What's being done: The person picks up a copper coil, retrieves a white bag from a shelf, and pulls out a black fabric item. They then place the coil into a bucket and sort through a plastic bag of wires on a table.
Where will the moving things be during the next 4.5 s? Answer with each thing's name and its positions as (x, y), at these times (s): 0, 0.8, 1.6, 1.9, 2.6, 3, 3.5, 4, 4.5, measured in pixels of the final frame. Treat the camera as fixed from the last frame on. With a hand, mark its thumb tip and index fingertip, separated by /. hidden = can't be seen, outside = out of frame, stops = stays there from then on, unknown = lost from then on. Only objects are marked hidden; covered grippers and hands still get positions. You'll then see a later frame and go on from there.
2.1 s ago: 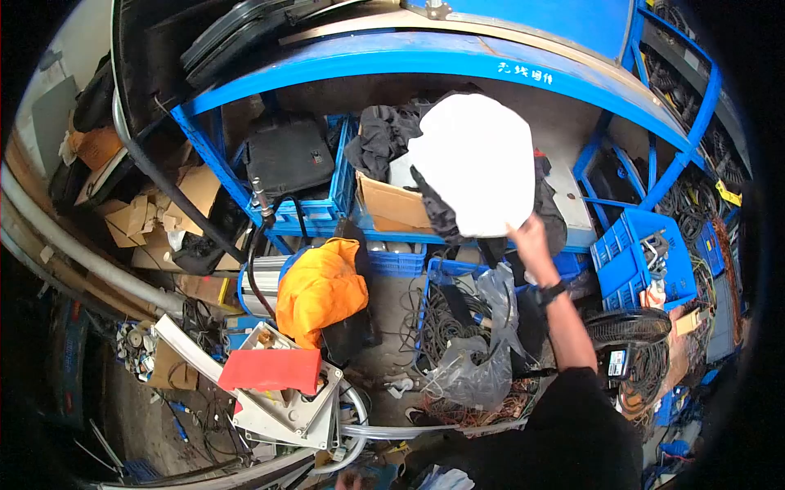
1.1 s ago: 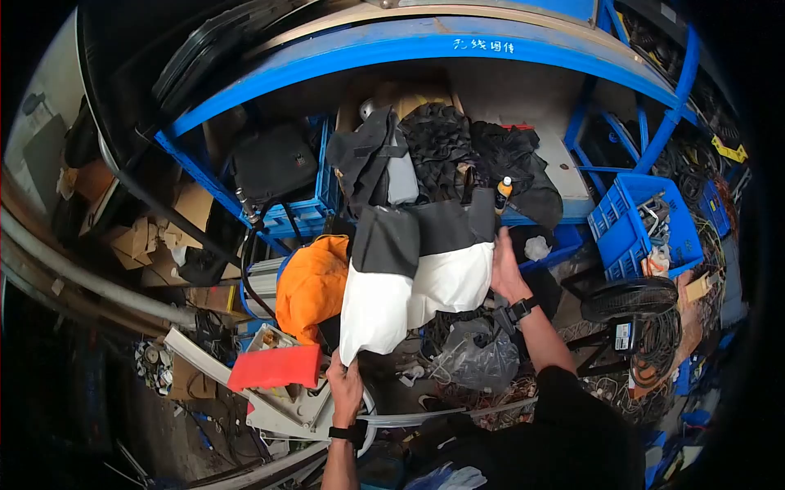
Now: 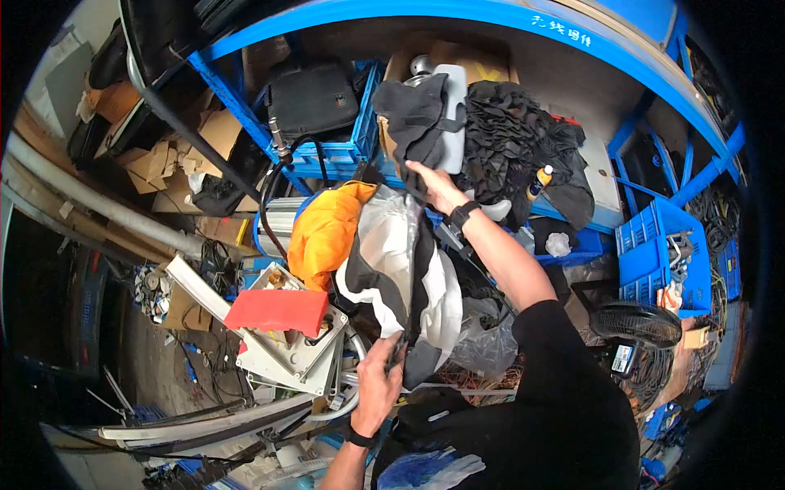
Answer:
white fabric bag with black trim: (399, 276) (338, 334) (345, 337) (368, 330) (446, 243) (438, 276) (425, 282) (431, 286) (426, 290)
tangled bundle of black fabric straps: (494, 145) (464, 138) (465, 152) (471, 154) (479, 157) (472, 159) (478, 157) (473, 152) (476, 135)
dark gray cloth piece: (411, 120) (413, 102) (422, 101) stops
left hand: (402, 351)/(400, 335) (276, 429)/(259, 428) (299, 427)/(283, 424) (302, 433)/(285, 428) (441, 240)/(435, 248) (429, 234)/(424, 239) (458, 290)/(447, 298) (428, 297)/(424, 300) (448, 323)/(445, 316)
right hand: (409, 163)/(410, 172) (447, 104)/(450, 103) (412, 215)/(425, 204) (422, 212)/(429, 210) (423, 217)/(435, 207) (425, 197)/(434, 200) (478, 153)/(481, 167) (466, 192)/(481, 198) (454, 173)/(460, 165)

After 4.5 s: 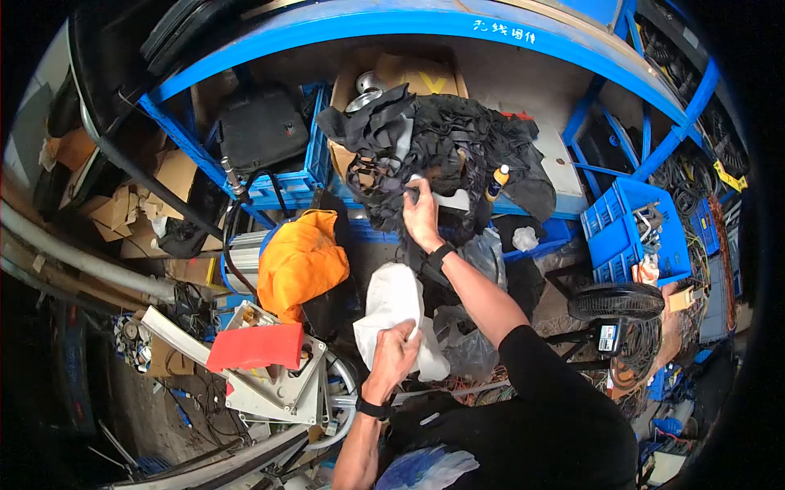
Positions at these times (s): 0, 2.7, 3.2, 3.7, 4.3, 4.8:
white fabric bag with black trim: (395, 312) hidden hidden (349, 394) (359, 410) (349, 427)
tangled bundle of black fabric straps: (423, 153) hidden hidden (413, 123) stops
dark gray cloth piece: (365, 122) (365, 122) (365, 122) (365, 122) (361, 180) (340, 198)

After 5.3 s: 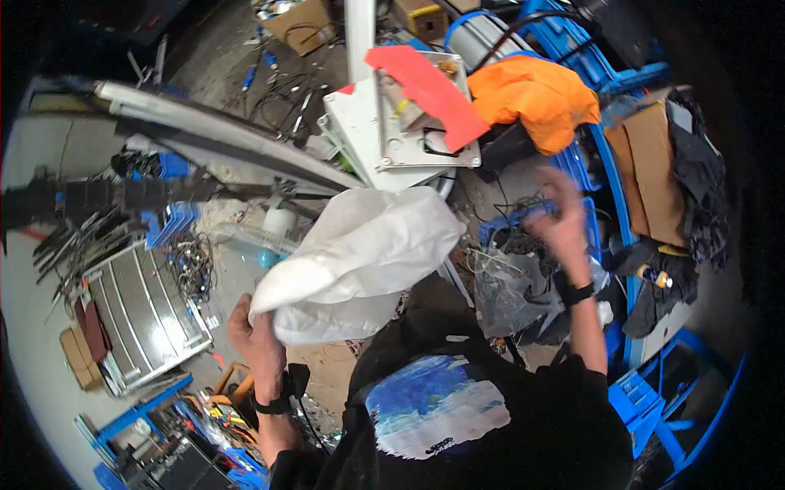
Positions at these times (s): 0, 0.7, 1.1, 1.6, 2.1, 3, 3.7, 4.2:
white fabric bag with black trim: (356, 260) (195, 404) (197, 422) (244, 478) outside outside outside outside
left hand: (263, 300)/(262, 291) (301, 402)/(271, 388) (253, 440)/(245, 436) (241, 486)/(236, 479) outside outside outside outside
right hand: (530, 213)/(545, 174) (164, 439)/(166, 421) (139, 402)/(137, 381) (282, 481)/(256, 474) outside outside outside outside

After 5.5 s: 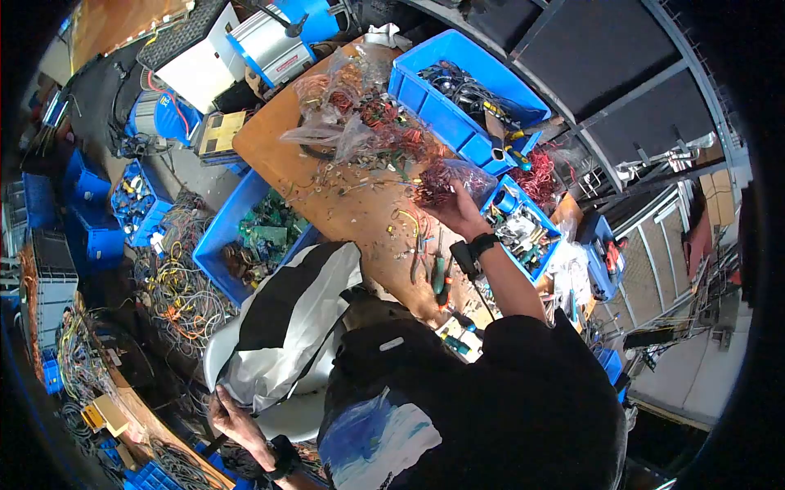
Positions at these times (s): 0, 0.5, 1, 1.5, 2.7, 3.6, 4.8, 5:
white fabric bag with black trim: (288, 325) (292, 348) (247, 387) (256, 383) (258, 379) (228, 415) stops
copper wire coil: (435, 186) (304, 257) (178, 365) (196, 367) (295, 316) (234, 406) (240, 386) (245, 381)
left hand: (218, 386)/(229, 387) (220, 371)/(212, 365) (185, 379)/(197, 375) (190, 376)/(195, 361) (194, 408)/(201, 413) (248, 418)/(223, 410) (254, 408)/(231, 392) (257, 407)/(234, 391)
right hand: (447, 178)/(428, 180) (313, 233)/(290, 245) (174, 374)/(173, 354) (196, 368)/(205, 341) (306, 312)/(292, 308) (230, 398)/(237, 377) (240, 399)/(240, 367) (248, 393)/(244, 366)

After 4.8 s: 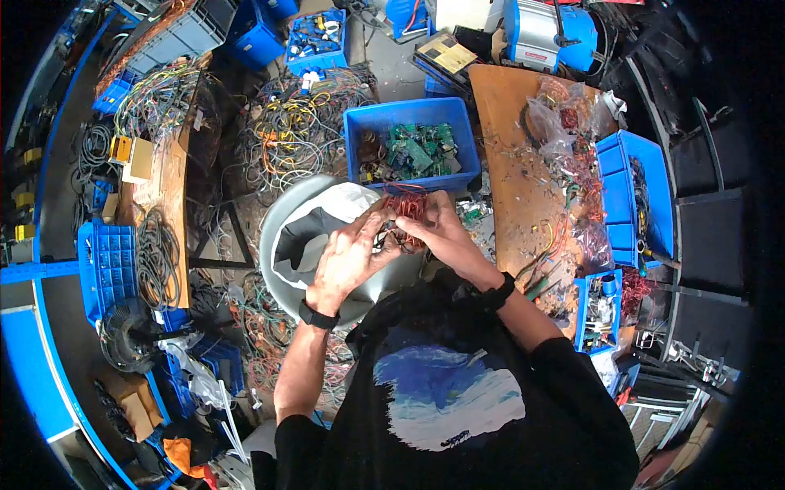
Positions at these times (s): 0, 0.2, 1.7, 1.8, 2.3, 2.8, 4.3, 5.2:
copper wire coil: (406, 214) (407, 216) (392, 226) (392, 225) (405, 230) (402, 236) (405, 232) (408, 212)
left hand: (391, 245)/(389, 211) (388, 247)/(382, 215) (393, 244)/(388, 203) (391, 249)/(388, 207) (397, 264)/(396, 219) (395, 240)/(391, 225) (394, 259)/(396, 237) (400, 237)/(388, 216)
right hand: (401, 223)/(416, 202) (398, 227)/(415, 205) (392, 233)/(402, 205) (393, 235)/(404, 200) (410, 239)/(414, 203) (405, 234)/(409, 211) (398, 217)/(419, 210) (404, 211)/(423, 202)

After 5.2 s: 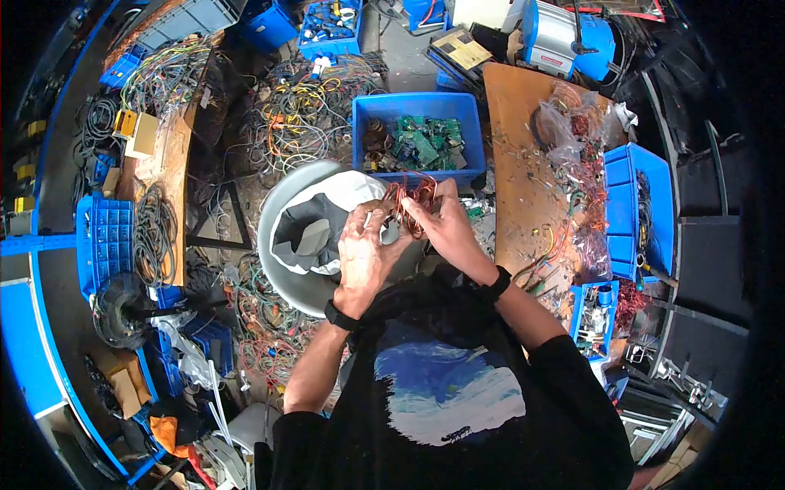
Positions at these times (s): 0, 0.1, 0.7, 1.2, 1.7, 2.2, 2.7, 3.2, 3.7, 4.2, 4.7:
copper wire coil: (412, 205) (412, 203) (414, 200) (425, 201) (433, 203) (429, 216) (427, 214) (418, 220) (422, 222) (418, 226) (440, 214)
left hand: (402, 228)/(392, 207) (402, 229)/(392, 207) (398, 230)/(389, 202) (410, 229)/(410, 202) (412, 236)/(420, 219) (407, 232)/(420, 216) (431, 219)/(428, 192) (416, 210)/(408, 197) (421, 239)/(441, 230) (407, 240)/(431, 229) (433, 243)/(435, 225)
right hand: (408, 203)/(428, 195) (407, 205)/(429, 194) (408, 216)/(433, 201) (420, 212)/(441, 202) (424, 204)/(437, 190) (426, 213)/(436, 196) (430, 217)/(438, 188) (424, 216)/(434, 193) (429, 207)/(428, 187) (422, 202)/(419, 193) (440, 197)/(448, 189)

